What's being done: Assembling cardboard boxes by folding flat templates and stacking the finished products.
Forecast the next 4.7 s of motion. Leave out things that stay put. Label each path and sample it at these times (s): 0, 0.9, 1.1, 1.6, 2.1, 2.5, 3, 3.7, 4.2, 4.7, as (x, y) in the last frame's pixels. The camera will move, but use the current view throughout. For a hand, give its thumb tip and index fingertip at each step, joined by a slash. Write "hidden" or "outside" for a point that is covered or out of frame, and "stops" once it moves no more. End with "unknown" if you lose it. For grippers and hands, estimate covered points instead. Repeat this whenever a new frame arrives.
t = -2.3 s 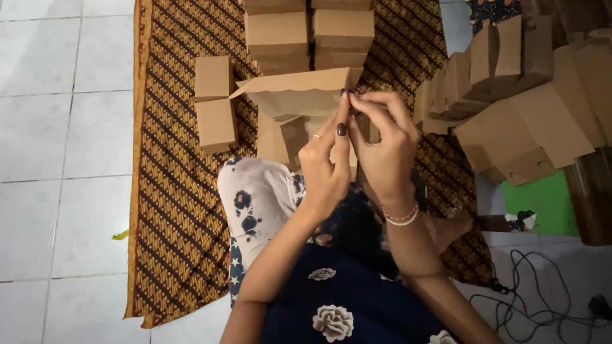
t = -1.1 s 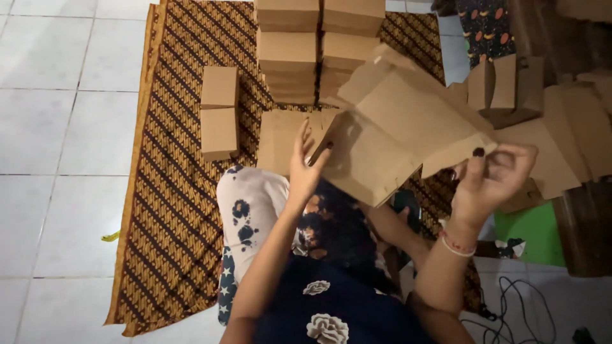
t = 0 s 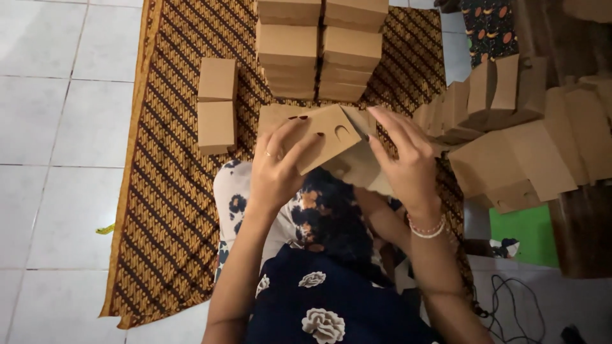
brown cardboard box with lid: (342, 148) (330, 163) (330, 162) (337, 163) (342, 161) (340, 148) (339, 147) (335, 143) stops
left hand: (311, 145)/(321, 135) (287, 133)/(292, 126) (301, 131)/(305, 125) (310, 137)/(314, 128) (336, 150)/(328, 125) (369, 172)/(346, 170) (351, 161)/(349, 158) (349, 151)/(353, 146) stops
right hand: (371, 131)/(370, 104) (365, 145)/(348, 145) (350, 149)/(339, 147) (360, 150)/(362, 136) (362, 134)/(363, 138) (362, 131)/(365, 135) (367, 130)/(371, 135) (367, 139)/(368, 143) (364, 141)/(367, 144) (362, 141)/(365, 144)

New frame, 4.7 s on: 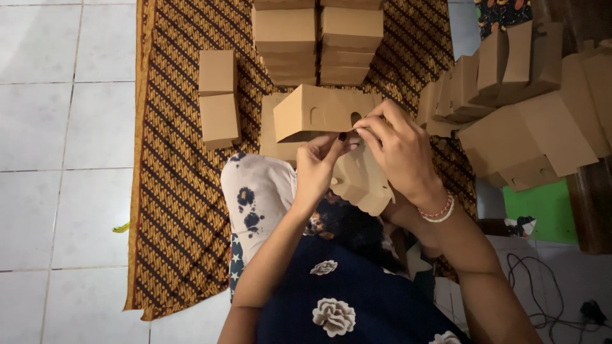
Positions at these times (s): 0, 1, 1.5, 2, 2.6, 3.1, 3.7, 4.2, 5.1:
brown cardboard box with lid: (330, 128) (326, 123) (318, 119) (301, 116) (281, 127) (293, 123) (309, 134) (303, 139) (303, 158)
left hand: (343, 138)/(347, 130) (347, 145)/(346, 134) (333, 132)/(335, 133) (314, 124)/(310, 119) (291, 128)/(284, 122) (289, 131)/(282, 123) (312, 145)/(314, 131) (350, 161)/(343, 159) (343, 157)/(347, 152)
right hand: (359, 125)/(362, 127) (355, 127)/(359, 128) (349, 145)/(345, 137) (358, 140)/(349, 109) (346, 145)/(352, 133) (350, 145)/(351, 143) (354, 130)/(355, 129) (351, 127)/(356, 131) (354, 147)/(360, 149)

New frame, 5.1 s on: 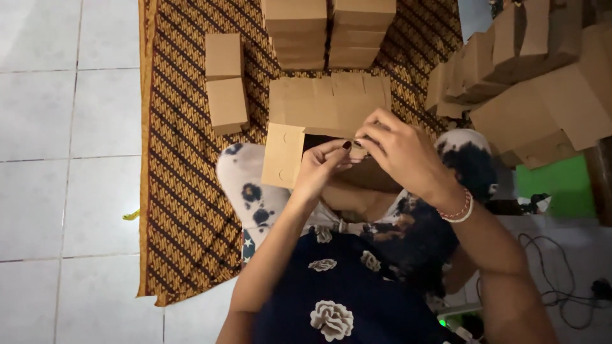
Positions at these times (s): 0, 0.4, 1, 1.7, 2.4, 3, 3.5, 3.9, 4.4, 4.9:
brown cardboard box with lid: (308, 151) (318, 142) (317, 136) (320, 131) (322, 131) (324, 128) (328, 114) (342, 109) (372, 113) (384, 101)
left hand: (348, 149)/(352, 144) (355, 138)/(361, 133) (359, 128)/(364, 121) (370, 129)/(368, 119) (372, 130)/(368, 119) (374, 129)/(367, 121) (358, 119)/(350, 128) (335, 118)/(327, 126) (327, 112)/(332, 110) (260, 136)/(251, 118)
right hand: (361, 138)/(366, 140) (370, 127)/(372, 125) (370, 113)/(372, 111) (378, 115)/(380, 113) (380, 116)/(381, 113) (375, 118)/(380, 115) (375, 130)/(362, 120) (398, 127)/(438, 78) (425, 109)/(431, 70) (444, 101)/(452, 82)

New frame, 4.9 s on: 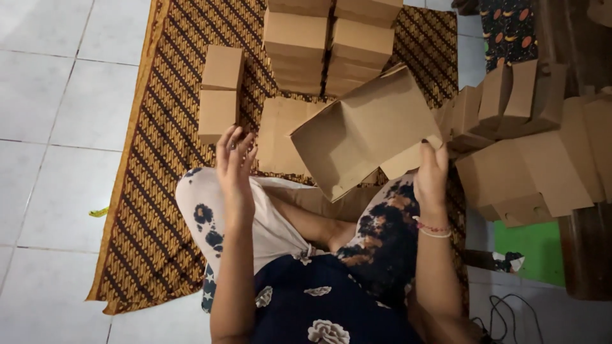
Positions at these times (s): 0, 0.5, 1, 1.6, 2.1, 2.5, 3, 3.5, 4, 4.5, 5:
brown cardboard box with lid: (368, 132) (346, 145) (337, 143) (337, 146) (328, 154) (317, 151) (313, 148) (328, 140) (331, 152) (335, 173) (377, 75)
left hand: (237, 146)/(232, 127) (281, 166)/(294, 159) (279, 161)/(289, 155) (294, 165)/(298, 159) (302, 161)/(301, 152) (295, 145)/(292, 136) (293, 141)/(293, 133) (301, 156)/(300, 135) (299, 155)/(285, 127) (312, 182)/(297, 153) (315, 205)/(313, 190)
right hand: (424, 142)/(434, 126) (405, 149)/(408, 143) (403, 156)/(402, 129) (400, 158)/(402, 133) (375, 164)/(380, 140) (361, 170)/(357, 146) (359, 179)/(347, 147) (351, 172)/(355, 155) (344, 185)/(352, 171) (366, 176)/(366, 163) (408, 77)/(415, 68)

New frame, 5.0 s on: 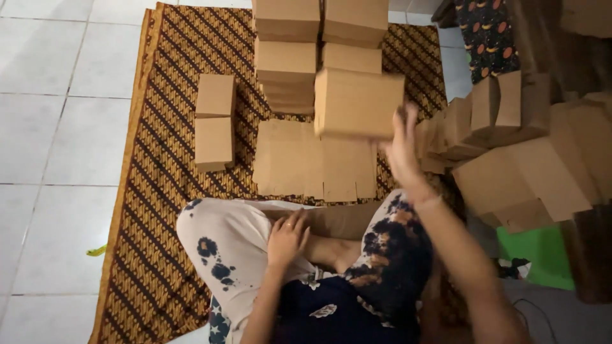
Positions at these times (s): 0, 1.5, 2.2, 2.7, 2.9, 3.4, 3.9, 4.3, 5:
brown cardboard box with lid: (360, 103) outside outside outside outside outside stops
right hand: (389, 103)/(396, 93) outside outside outside outside outside (360, 162)/(372, 151) (355, 169)/(374, 162) (365, 170)/(379, 168)

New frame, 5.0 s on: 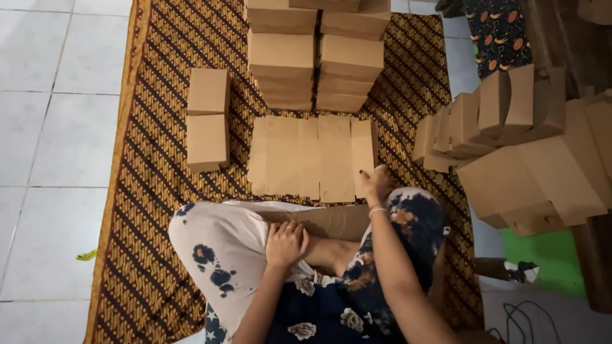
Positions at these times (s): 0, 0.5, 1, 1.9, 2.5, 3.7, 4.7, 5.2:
flat brown cardboard box template: (312, 159) (313, 157) (313, 153) (319, 148) (279, 160) (284, 161) (301, 158) (271, 170)
left hand: (304, 230)/(301, 228) (304, 230)/(301, 228) (304, 197)/(294, 184) (310, 187)/(303, 168) (324, 161)/(264, 142) (272, 158)/(258, 142) (265, 157)/(245, 145) (209, 166)/(201, 154)
right hand: (362, 171)/(376, 170) (368, 170)/(375, 148) (363, 167)/(362, 153) (368, 166)/(369, 152) (338, 197)/(330, 185) (330, 176)/(347, 159) (341, 169)/(348, 151) (363, 166)/(369, 158)

